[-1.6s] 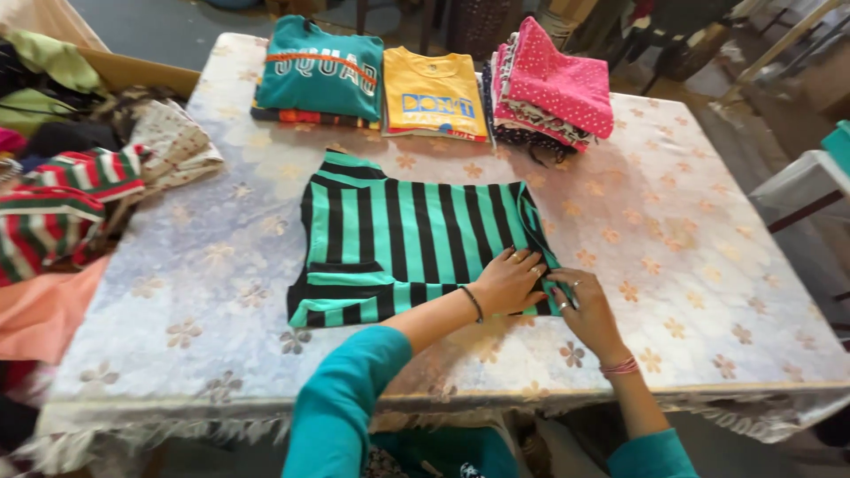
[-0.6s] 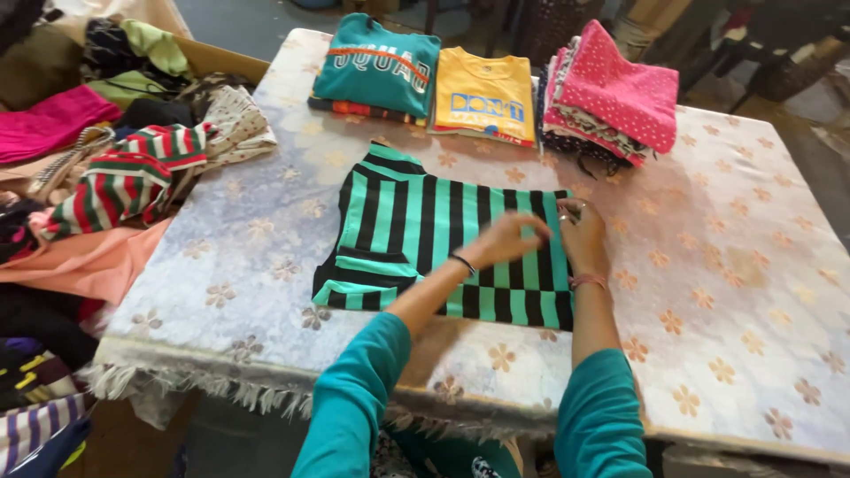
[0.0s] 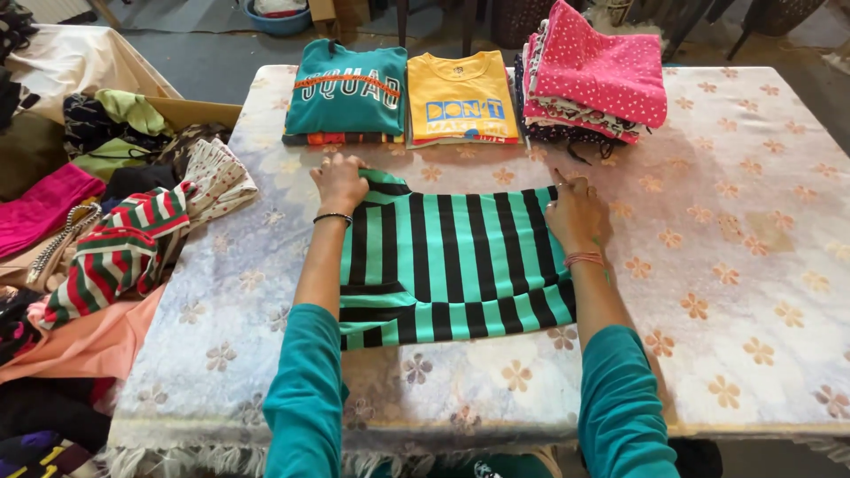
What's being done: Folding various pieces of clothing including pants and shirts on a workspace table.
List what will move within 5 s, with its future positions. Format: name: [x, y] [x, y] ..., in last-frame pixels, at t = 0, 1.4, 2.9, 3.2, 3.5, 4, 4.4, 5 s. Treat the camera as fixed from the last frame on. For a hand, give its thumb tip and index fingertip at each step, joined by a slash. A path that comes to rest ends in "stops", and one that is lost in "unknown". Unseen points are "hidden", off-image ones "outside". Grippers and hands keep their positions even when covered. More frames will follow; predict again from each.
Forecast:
green and black striped T-shirt: [452, 259] [459, 277] [409, 291] [392, 285] [386, 288] [393, 280] [401, 281] [434, 308]
left hand: [360, 185]/[363, 169] [360, 252]/[360, 228] [388, 322]/[394, 307] [341, 322]/[336, 313] [341, 331]/[316, 316] [340, 324]/[315, 320] [329, 313]/[324, 299] [336, 328]/[339, 306]
right hand: [557, 201]/[561, 170] [565, 227]/[590, 206] [379, 207]/[387, 196] [345, 223]/[355, 218] [361, 222]/[357, 209] [341, 317]/[332, 267] [373, 335]/[343, 292] [510, 276]/[497, 264]

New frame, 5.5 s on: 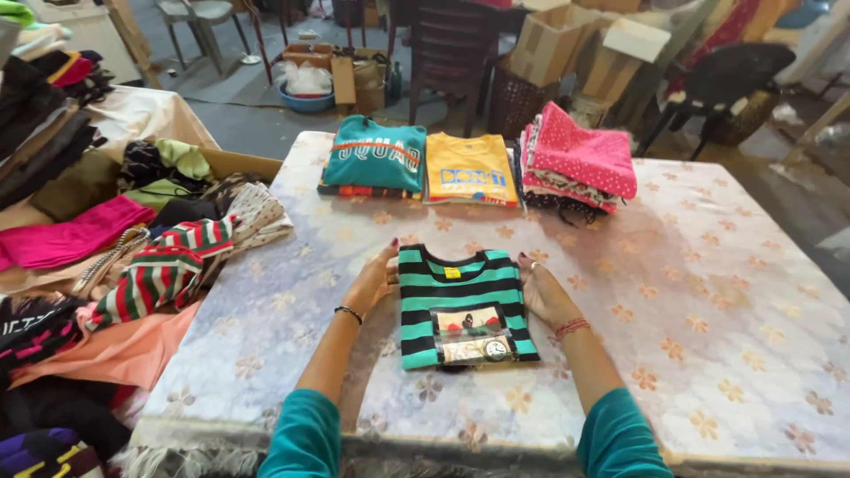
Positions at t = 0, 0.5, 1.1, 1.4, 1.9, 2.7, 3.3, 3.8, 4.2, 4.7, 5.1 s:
green and black striped T-shirt: [462, 305] [474, 296] [472, 298] [476, 302] [467, 301] [473, 299] [489, 285] [506, 137] [484, 131] stops
left hand: [397, 241]/[411, 249] [428, 265]/[402, 243] [418, 341]/[408, 344] [413, 349]/[403, 349] [454, 286]/[431, 252] [424, 254]/[413, 252] [440, 285]/[447, 244] [458, 155]/[460, 116] [457, 140]/[445, 113] [458, 154]/[461, 140] [464, 163]/[457, 145]
right hand: [520, 262]/[509, 260] [526, 276]/[543, 273] [544, 344]/[551, 346] [545, 354]/[554, 355] [476, 273]/[497, 241] [519, 264]/[534, 258] [530, 287]/[522, 246] [549, 148]/[556, 103] [521, 154]/[528, 133] [526, 159]/[521, 145] [511, 165]/[520, 151]

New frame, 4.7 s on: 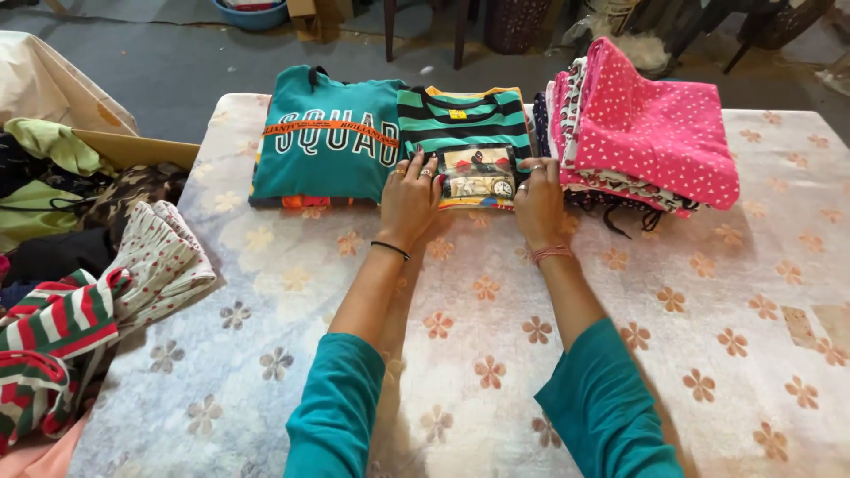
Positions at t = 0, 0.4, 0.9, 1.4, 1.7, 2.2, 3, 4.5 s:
black Gucci T-shirt: outside outside outside outside outside outside [354, 476] [480, 297]
left hand: [431, 179]/[434, 156] [440, 193]/[429, 164] [437, 277]/[403, 234] [326, 438]/[310, 385] outside outside [534, 469]/[542, 465] [278, 283]/[297, 269]
right hand: [530, 183]/[523, 163] [509, 195]/[522, 173] [503, 265]/[535, 231] [498, 345]/[512, 302] [493, 341]/[505, 300] [494, 344]/[508, 301] [512, 357]/[507, 329] [641, 298]/[653, 283]

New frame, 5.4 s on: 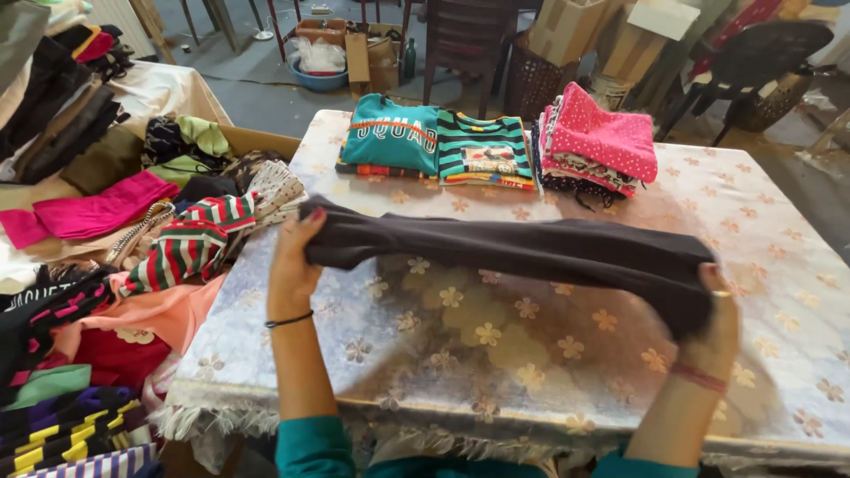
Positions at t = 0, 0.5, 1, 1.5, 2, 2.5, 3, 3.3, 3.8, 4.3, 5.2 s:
black Gucci T-shirt: [511, 250] [502, 184] [511, 223] [490, 298] [499, 303] [498, 300] [500, 286] [496, 296] [507, 290] [501, 299] [500, 291]
left hand: [330, 210]/[343, 207] [386, 99]/[384, 87] [364, 273]/[355, 255] [341, 394]/[347, 345] [420, 196]/[398, 177] [423, 202]/[411, 193] [398, 174]/[393, 168] [463, 188]/[445, 192] [470, 238]/[453, 207] [448, 249]/[435, 221] [508, 347]/[502, 299]
right hand: [696, 255]/[681, 239] [693, 180]/[702, 162] [686, 278]/[685, 262] [679, 386]/[670, 360] [602, 248]/[603, 218] [606, 241]/[614, 226] [621, 216]/[628, 200] [517, 241]/[522, 216] [628, 278]/[646, 258] [628, 303]/[645, 311] [639, 323]/[662, 310]

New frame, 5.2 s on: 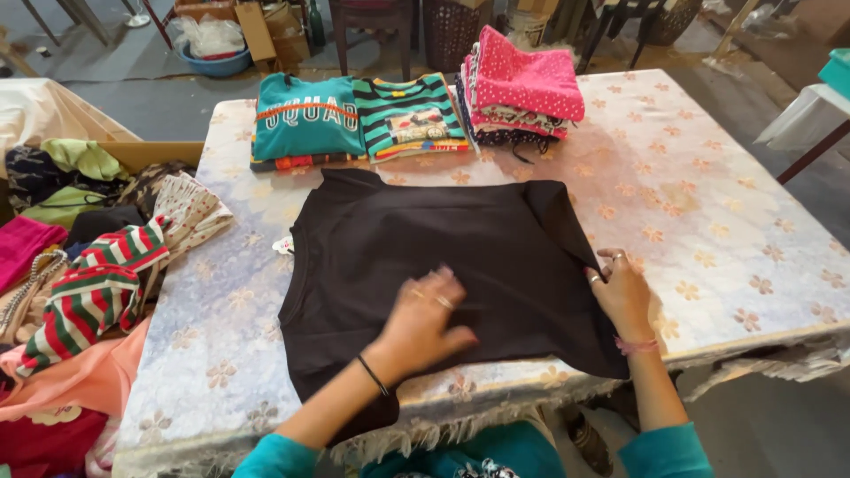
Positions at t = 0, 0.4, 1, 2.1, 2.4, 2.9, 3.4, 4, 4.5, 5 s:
black Gucci T-shirt: [445, 272] [454, 278] [439, 280] [431, 283] [438, 290] [455, 286] [456, 280] [452, 299] stops
left hand: [462, 327]/[449, 281] [477, 366]/[480, 352] [567, 202]/[549, 184] [590, 259]/[585, 231] [534, 246]/[541, 238] [349, 196]/[327, 171] [340, 172]/[342, 165] [336, 223]/[347, 200] [332, 273]/[333, 252] [346, 275]/[345, 252]
right hand: [584, 270]/[602, 253] [599, 266]/[610, 257] [600, 268]/[607, 254] [514, 208]/[512, 190] [539, 189]/[534, 178] [548, 192]/[538, 169] [551, 189]/[549, 179] [566, 211]/[564, 199] [568, 248]/[564, 232] [568, 252]/[565, 242]

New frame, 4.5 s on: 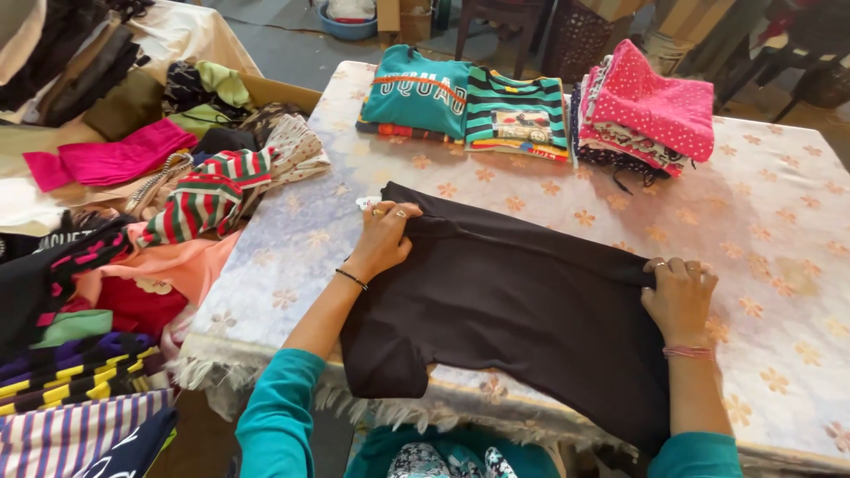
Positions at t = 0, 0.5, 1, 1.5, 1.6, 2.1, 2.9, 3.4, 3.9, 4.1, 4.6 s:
black Gucci T-shirt: [511, 303] [513, 303] [524, 305] [521, 306] [525, 306] [513, 269] [508, 271] [514, 281] [519, 287] [509, 295] [513, 269]
left hand: [400, 239]/[406, 218] [412, 244]/[418, 222] [433, 231]/[425, 231] [402, 196]/[390, 176] [401, 193]/[393, 179] [390, 158]/[387, 153] [423, 205]/[395, 175] [420, 254]/[403, 209] [358, 387]/[386, 344] [357, 359]/[370, 348] [381, 234]/[379, 223]
right hand: [651, 287]/[653, 269] [651, 291]/[651, 279] [664, 268]/[673, 281] [660, 284]/[669, 272] [668, 274]/[678, 268] [660, 217]/[677, 205] [618, 251]/[642, 225] [621, 274]/[638, 244] [640, 440]/[633, 371] [667, 437]/[659, 393] [669, 325]/[675, 313]

